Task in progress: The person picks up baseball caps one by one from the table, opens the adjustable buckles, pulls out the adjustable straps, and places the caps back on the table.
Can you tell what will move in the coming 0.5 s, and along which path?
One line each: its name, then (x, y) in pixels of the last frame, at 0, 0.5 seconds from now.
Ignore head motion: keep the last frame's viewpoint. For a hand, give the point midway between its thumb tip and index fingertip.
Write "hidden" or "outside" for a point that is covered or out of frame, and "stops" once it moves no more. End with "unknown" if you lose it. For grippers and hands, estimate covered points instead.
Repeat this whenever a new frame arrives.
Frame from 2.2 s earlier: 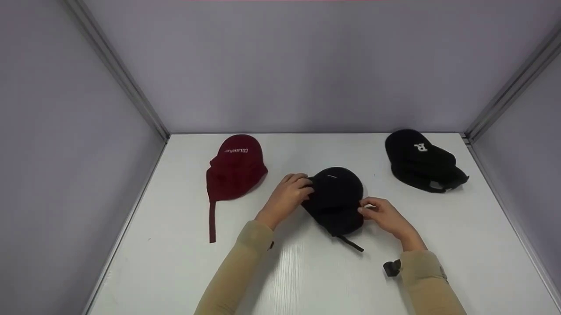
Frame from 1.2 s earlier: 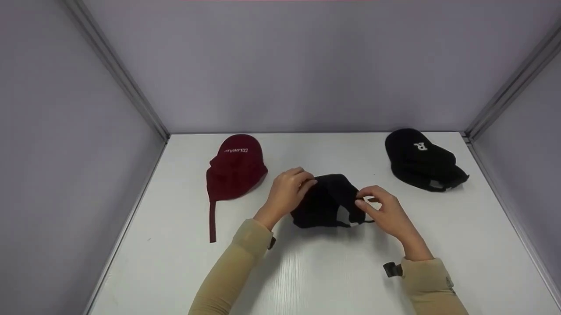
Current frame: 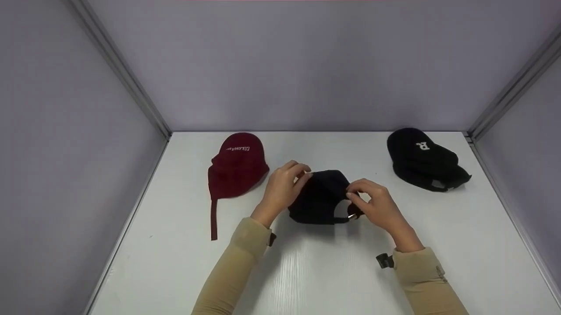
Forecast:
left hand: (310, 174) (309, 193)
right hand: (346, 195) (343, 182)

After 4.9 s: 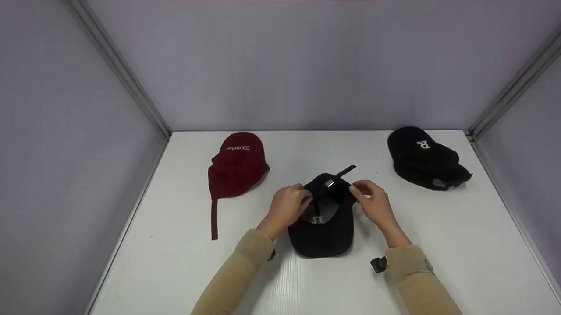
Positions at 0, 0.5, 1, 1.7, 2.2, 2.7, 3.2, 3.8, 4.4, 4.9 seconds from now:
left hand: (310, 197) (312, 202) (316, 205) (317, 197) (320, 185) (324, 180) (320, 184) (311, 186) stops
right hand: (350, 186) (343, 180) (338, 182) (335, 183) (333, 185) (329, 188) (327, 191) (334, 194) stops

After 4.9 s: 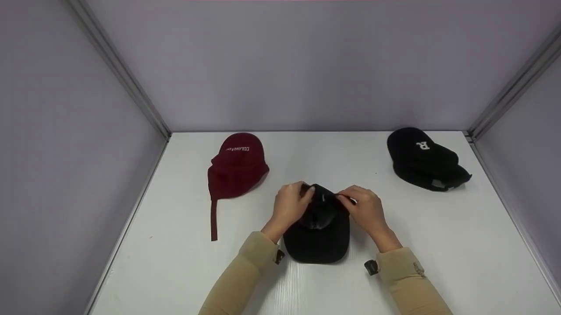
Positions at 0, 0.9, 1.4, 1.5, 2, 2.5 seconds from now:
right hand: (336, 196) (338, 196) (328, 196) (327, 197) (325, 195) (329, 190)

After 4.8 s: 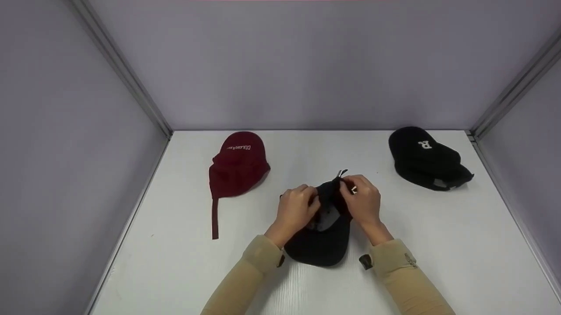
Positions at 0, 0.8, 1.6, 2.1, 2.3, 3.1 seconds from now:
left hand: (315, 197) (306, 190) (295, 174) (303, 188) (304, 190) (295, 179)
right hand: (342, 181) (349, 178) (348, 182) (347, 182) (347, 182) (355, 189)

